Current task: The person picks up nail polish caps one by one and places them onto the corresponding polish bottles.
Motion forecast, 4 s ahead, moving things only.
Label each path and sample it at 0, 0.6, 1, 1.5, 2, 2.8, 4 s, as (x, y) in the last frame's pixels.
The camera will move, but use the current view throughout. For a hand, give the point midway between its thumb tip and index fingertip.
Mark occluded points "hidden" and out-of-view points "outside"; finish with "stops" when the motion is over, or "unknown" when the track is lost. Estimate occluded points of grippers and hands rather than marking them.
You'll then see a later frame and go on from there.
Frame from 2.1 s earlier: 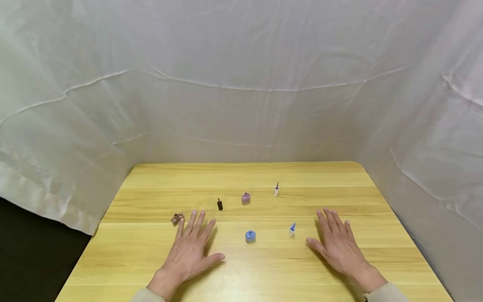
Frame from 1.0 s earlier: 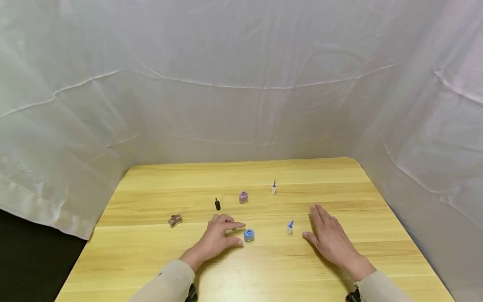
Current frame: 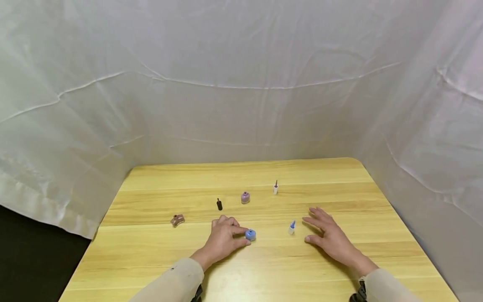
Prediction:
blue nail polish bottle: (251, 236) (250, 236) (250, 236) (251, 234) (249, 232) (247, 229) (243, 230)
white cap with blue brush: (292, 229) (292, 229) (292, 227) (289, 226) (287, 225) (280, 222) (275, 223)
left hand: (251, 238) (251, 238) (251, 237) (251, 236) (249, 234) (247, 232) (242, 231)
right hand: (305, 227) (296, 231) (291, 231) (288, 232) (287, 227) (284, 227) (280, 224)

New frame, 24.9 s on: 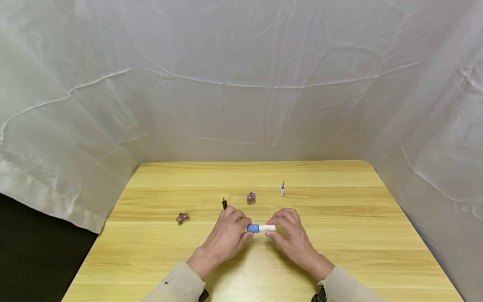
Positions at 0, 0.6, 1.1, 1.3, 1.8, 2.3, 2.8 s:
blue nail polish bottle: (253, 228) (254, 229) (254, 228) (254, 228) (255, 229) (261, 229) (266, 231)
left hand: (254, 229) (255, 230) (254, 229) (255, 229) (257, 230) (263, 231) (268, 232)

